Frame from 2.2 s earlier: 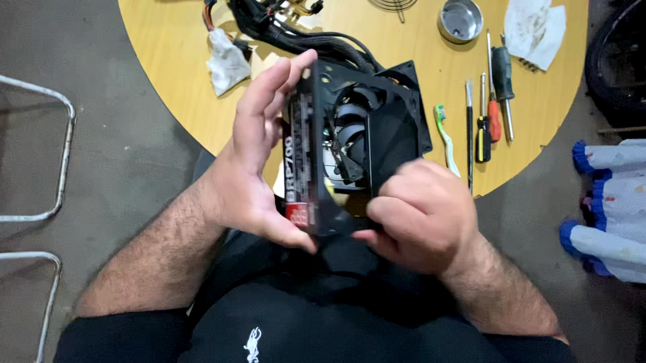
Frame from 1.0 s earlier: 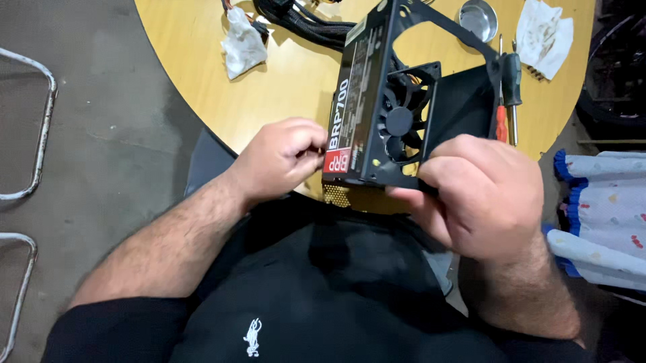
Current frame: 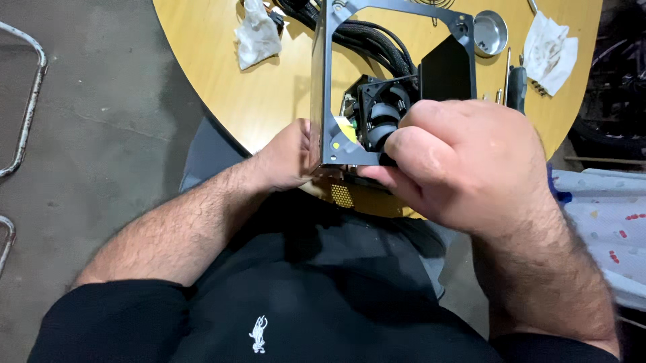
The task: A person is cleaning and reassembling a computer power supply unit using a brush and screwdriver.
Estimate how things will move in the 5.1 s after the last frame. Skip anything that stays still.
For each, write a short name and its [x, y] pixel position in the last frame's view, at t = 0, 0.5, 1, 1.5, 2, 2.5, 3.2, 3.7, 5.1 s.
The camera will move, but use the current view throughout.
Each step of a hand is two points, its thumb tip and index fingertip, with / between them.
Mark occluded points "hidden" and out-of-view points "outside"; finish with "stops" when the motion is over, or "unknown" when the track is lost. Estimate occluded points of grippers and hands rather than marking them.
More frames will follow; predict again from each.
black metal power supply cover: [396, 89] [403, 93] [432, 156] [461, 149] [497, 134] [533, 127] [529, 145] [511, 155] [409, 132]
black cooling fan: [402, 121] [402, 121] [402, 121] [402, 121] [402, 121] [422, 123] [412, 133] [406, 136] [393, 141]
left hand: [347, 181]/[351, 161] [352, 155]/[340, 146] [345, 172]/[338, 152] [368, 136]/[356, 94] [366, 185]/[373, 66] [377, 179]/[397, 84] [351, 172]/[385, 89] [349, 170]/[389, 91] [353, 150]/[337, 81]
right hand: [362, 170]/[413, 154] [367, 174]/[414, 162] [392, 231]/[420, 217] [433, 229]/[451, 212] [479, 220]/[490, 209] [524, 212]/[538, 200] [521, 224]/[532, 214] [509, 228]/[516, 218] [377, 191]/[395, 183]

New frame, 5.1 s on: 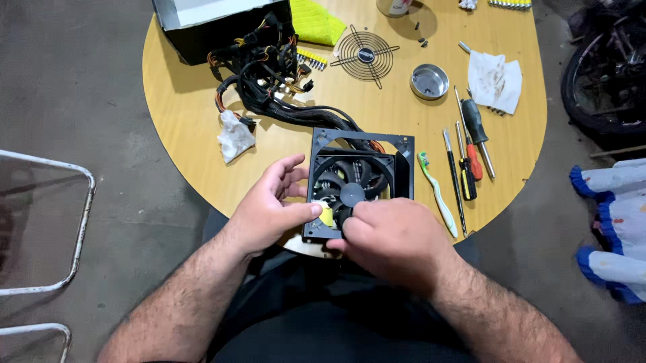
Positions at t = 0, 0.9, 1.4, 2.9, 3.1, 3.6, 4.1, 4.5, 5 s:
black metal power supply cover: [359, 187] [359, 185] [363, 190] [290, 183] [279, 165] [292, 156] [315, 134] [348, 138] [365, 155]
black cooling fan: [351, 194] [351, 194] [351, 194] [364, 194] [368, 195] [408, 202] [388, 226] [375, 235] [378, 233]
left hand: [319, 211]/[300, 158] [316, 189]/[315, 158] [319, 205]/[306, 150] [234, 190]/[241, 155] [229, 181]/[235, 150] [245, 174]/[255, 150] [273, 159]/[257, 132] [304, 161]/[275, 119] [326, 188]/[286, 127]
right hand: [335, 244]/[353, 233] [388, 249]/[414, 174] [404, 251]/[405, 174] [398, 187]/[402, 164] [405, 188]/[409, 167] [438, 195]/[440, 173] [427, 208]/[424, 182] [418, 221]/[423, 203] [420, 220]/[429, 214]

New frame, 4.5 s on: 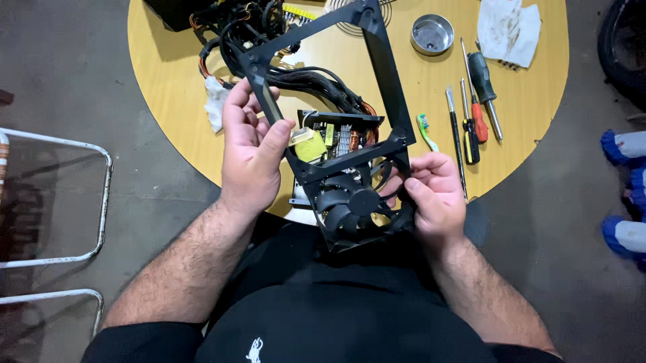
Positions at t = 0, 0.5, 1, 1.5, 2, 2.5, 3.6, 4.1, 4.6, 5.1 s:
black metal power supply cover: [330, 96] [347, 113] [359, 148] [359, 154] [355, 157] [349, 148] [339, 140] [331, 124] stops
black cooling fan: [364, 200] [365, 197] [367, 191] [361, 188] [346, 181] [341, 167] [332, 132] [329, 118] [336, 119] [339, 116]
left hand: [283, 122]/[251, 79] [305, 149]/[261, 85] [325, 175]/[279, 105] [316, 169]/[289, 111] [312, 157]/[290, 103] [304, 157]/[281, 97] [296, 138]/[289, 106] [291, 168]/[267, 133] [299, 166]/[302, 160] [299, 183]/[304, 175]
right hand: [412, 184]/[418, 165] [413, 183]/[423, 176] [446, 178]/[434, 180] [362, 265]/[398, 209] [374, 233]/[333, 153] [353, 213]/[337, 135] [366, 178]/[358, 180] [356, 168]/[358, 169] [359, 168]/[355, 172] [352, 164]/[353, 170]

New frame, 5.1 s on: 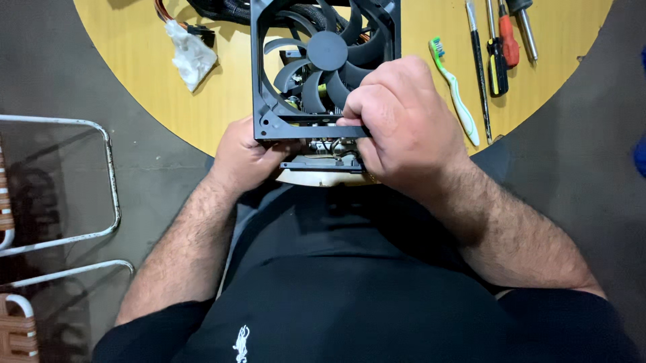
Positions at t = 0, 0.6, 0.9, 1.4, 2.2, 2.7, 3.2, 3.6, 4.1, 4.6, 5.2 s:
black metal power supply cover: [326, 63] [323, 64] [321, 69] [317, 70] [312, 79] [323, 74] [323, 74] [324, 70] [320, 66] stops
black cooling fan: [327, 50] [324, 54] [324, 58] [321, 61] [316, 68] [326, 66] [326, 66] [329, 61] [326, 57] stops
left hand: [295, 141]/[300, 132] [290, 142]/[291, 138] [292, 143]/[291, 132] [290, 152]/[286, 130] [310, 144]/[299, 104] [318, 143]/[302, 94] [312, 138]/[303, 92] [285, 146]/[279, 114] [286, 153]/[283, 122] stops
right hand: [351, 113]/[352, 120] [345, 115]/[351, 124] [349, 116]/[352, 124] [348, 115]/[351, 126] [346, 126]/[351, 130] [350, 119]/[357, 126] [357, 122]/[360, 124] [363, 116]/[363, 119] [367, 105]/[359, 115] [365, 105]/[352, 114] [358, 107]/[354, 107]

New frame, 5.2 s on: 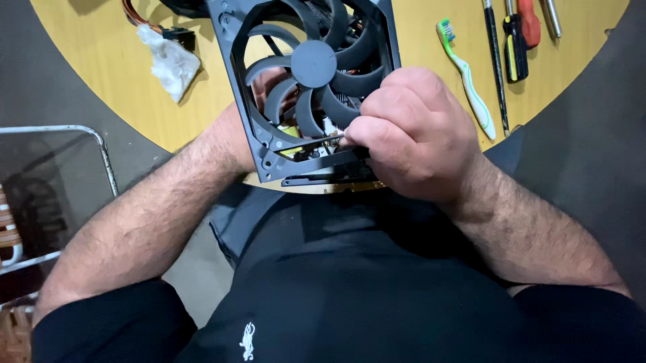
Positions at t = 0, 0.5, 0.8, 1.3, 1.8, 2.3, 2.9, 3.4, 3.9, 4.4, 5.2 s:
black metal power supply cover: [308, 74] [303, 84] [294, 89] [319, 96] [318, 120] [324, 119] [336, 130] stops
black cooling fan: [313, 64] [307, 72] [299, 79] [319, 86] [316, 109] [320, 108] [327, 115] [329, 113] [331, 115] [332, 118] [331, 122]
left hand: [280, 153]/[280, 121] [278, 149]/[279, 118] [297, 144]/[302, 97] [292, 149]/[296, 100] [287, 164]/[249, 90] [275, 143]/[255, 88] [283, 147]/[269, 96] [278, 135]/[269, 94] [279, 138]/[269, 100] [283, 137]/[275, 99] [279, 95]/[276, 52]
right hand: [354, 123]/[350, 123] [352, 130]/[349, 133] [343, 134]/[340, 136] [361, 150]/[351, 149] [345, 183]/[338, 175] [352, 201]/[363, 158] [385, 210]/[400, 48] [378, 211]/[419, 61] [392, 214]/[410, 68] [391, 209]/[411, 64] [390, 210]/[397, 69]

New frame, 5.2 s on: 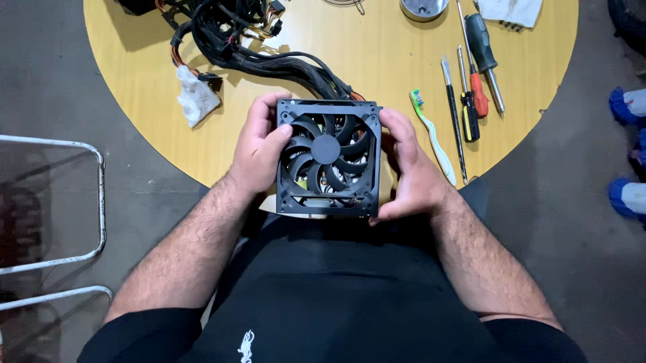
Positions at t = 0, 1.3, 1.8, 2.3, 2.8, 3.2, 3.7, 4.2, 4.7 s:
black cooling fan: [325, 149] [327, 160] stops
power supply base with circuit board and cables: [327, 163] [327, 166] [327, 167] [330, 167] [331, 168] [335, 170] [336, 172] [330, 172] [327, 168]
left hand: [286, 124]/[288, 92] [276, 228]/[282, 101] [297, 229]/[283, 120] [292, 229]/[275, 111] [297, 227]/[279, 113] [294, 233]/[277, 111] [298, 227]/[284, 116] [301, 226]/[287, 120] [293, 223]/[286, 123]
right hand: [369, 230]/[381, 114] [369, 239]/[374, 120] [361, 232]/[367, 125] [369, 232]/[364, 125] [365, 236]/[372, 119] [374, 237]/[374, 116] [368, 230]/[372, 119] [365, 224]/[374, 124] [374, 212]/[374, 126]

